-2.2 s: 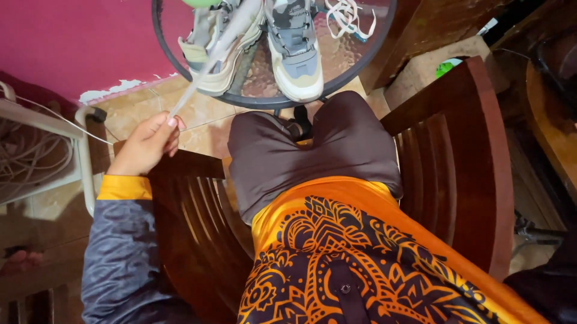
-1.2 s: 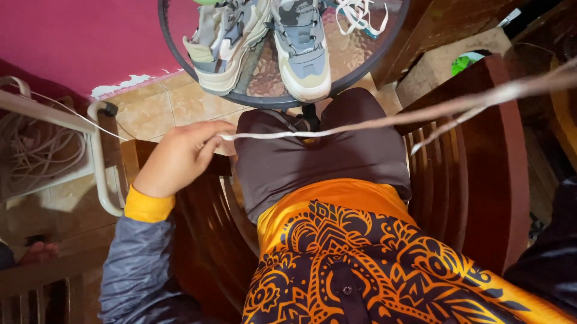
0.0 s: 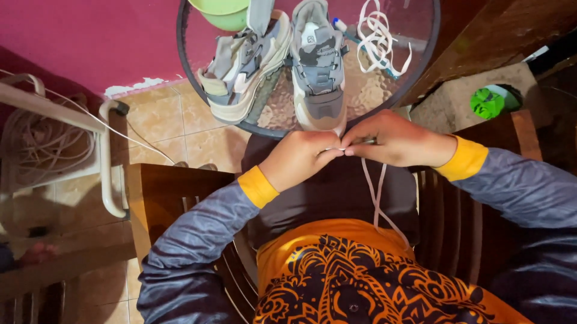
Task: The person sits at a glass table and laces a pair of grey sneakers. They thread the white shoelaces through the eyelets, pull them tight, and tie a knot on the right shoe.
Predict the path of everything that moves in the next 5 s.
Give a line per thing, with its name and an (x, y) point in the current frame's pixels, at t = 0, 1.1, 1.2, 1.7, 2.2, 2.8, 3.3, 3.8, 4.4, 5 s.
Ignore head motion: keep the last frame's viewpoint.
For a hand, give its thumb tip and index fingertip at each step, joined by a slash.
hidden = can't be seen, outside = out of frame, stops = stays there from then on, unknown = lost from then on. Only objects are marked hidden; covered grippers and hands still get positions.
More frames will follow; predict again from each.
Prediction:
white shoelace: (371, 189) (383, 176) (386, 175) (384, 181) (386, 184) (387, 183) (384, 180) (383, 181) (370, 176) (378, 164)
left hand: (339, 153)/(340, 149) (319, 85)/(328, 71) (324, 88)/(330, 76) (338, 91)/(340, 84) (341, 86)/(339, 86) (341, 86)/(339, 87) (337, 89)/(340, 88) (336, 78)/(334, 80) (294, 51)/(290, 51) (261, 35)/(263, 34)
right hand: (346, 151)/(338, 149) (366, 79)/(362, 79) (363, 80)/(358, 81) (354, 100)/(351, 97) (350, 96)/(350, 99) (350, 93)/(355, 100) (347, 90)/(348, 92) (343, 92)/(346, 89) (341, 101)/(339, 77) (342, 101)/(339, 77)

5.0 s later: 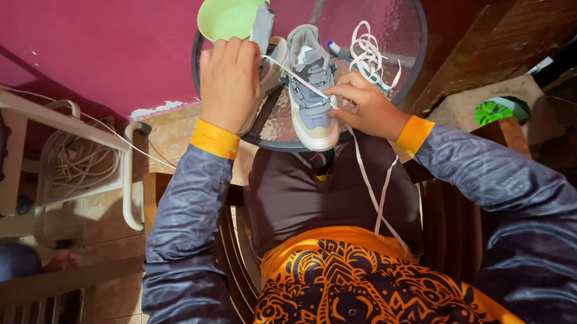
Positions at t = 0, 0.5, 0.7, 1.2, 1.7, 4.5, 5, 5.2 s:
white shoelace: (363, 171) (363, 172) (363, 172) (372, 167) (375, 162) (300, 168) (296, 129) (284, 126)
left hand: (253, 60)/(254, 59) (258, 63)/(259, 59) (265, 63)/(263, 63) (299, 96)/(300, 96) (318, 90)/(313, 94) (301, 172)/(315, 164) (283, 154)/(287, 131) (226, 175)/(233, 179)
right hand: (331, 115)/(325, 93) (335, 107)/(334, 101) (338, 110)/(336, 108) (372, 146)/(364, 149) (378, 158)/(378, 161) unknown

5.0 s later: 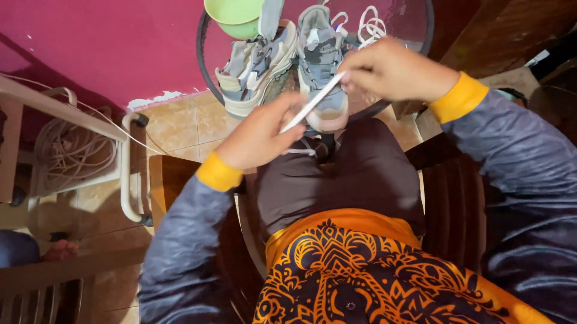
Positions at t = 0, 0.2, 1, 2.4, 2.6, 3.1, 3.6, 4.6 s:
white shoelace: (314, 102) (303, 98) (260, 164) (311, 135) (307, 122) (312, 107) (320, 94) (309, 90)
left hand: (301, 126)/(306, 103) (244, 146)/(250, 152) (128, 149)/(134, 137) (322, 142)/(323, 128) (312, 129)/(316, 126) (314, 107)/(321, 111) (304, 90)/(308, 75) (306, 90)/(312, 84)
right hand: (344, 77)/(342, 87) (364, 49)/(360, 61) (368, 149)/(350, 142) (313, 112)/(307, 110) (307, 118)/(306, 109) (313, 106)/(312, 102) (321, 94)/(319, 91) (315, 97)/(323, 103)

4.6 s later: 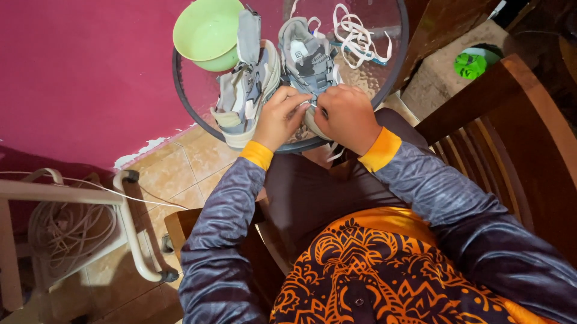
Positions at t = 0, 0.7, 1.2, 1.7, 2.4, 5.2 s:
white shoelace: (311, 104) (308, 104) (304, 104) (305, 102) (314, 100) (253, 6)
left hand: (308, 105)/(313, 97) (309, 106)/(312, 97) (308, 105)/(308, 99) (306, 102)/(306, 99) (308, 96)/(309, 93) (139, 18)/outside
right hand: (319, 109)/(328, 113) (316, 107)/(325, 112) (315, 104)/(324, 111) (313, 101)/(324, 110) (317, 96)/(325, 96) outside

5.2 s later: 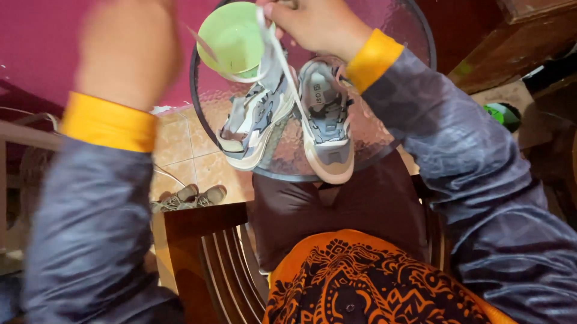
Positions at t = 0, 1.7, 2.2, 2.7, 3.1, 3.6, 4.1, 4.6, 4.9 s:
white shoelace: (281, 59) (377, 84) (377, 91) (356, 102) (348, 133) (351, 140) (354, 140) (330, 135) (307, 135)
left hand: (165, 47)/(173, 20) (353, 142)/(348, 122) (339, 131)/(332, 131) (300, 148)/(300, 146) (289, 144)/(295, 145) (289, 137)/(293, 140) (295, 142)/(297, 147) (312, 134)/(311, 126) (303, 140)/(303, 130)

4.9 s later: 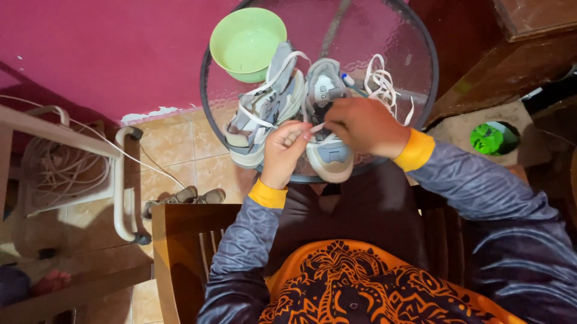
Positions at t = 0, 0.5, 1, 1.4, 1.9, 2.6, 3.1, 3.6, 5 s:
white shoelace: (316, 130) (302, 128) (377, 65) (349, 86) (339, 104) (323, 141) (405, 101) (415, 110) (353, 121)
left hand: (311, 134)/(312, 124) (313, 177)/(322, 167) (390, 118)/(404, 86) (332, 129)/(339, 111) (285, 109)/(284, 113) (307, 197)/(306, 183) (407, 110)/(416, 102) (340, 114)/(356, 102) (260, 122)/(267, 117)
right hand: (327, 125)/(328, 124) (319, 109)/(326, 109) (355, 105)/(340, 97) (389, 84)/(384, 109) (400, 71)/(388, 91) (322, 24)/(322, 37) (364, 110)/(348, 86) (410, 114)/(401, 135) (438, 82)/(432, 86)

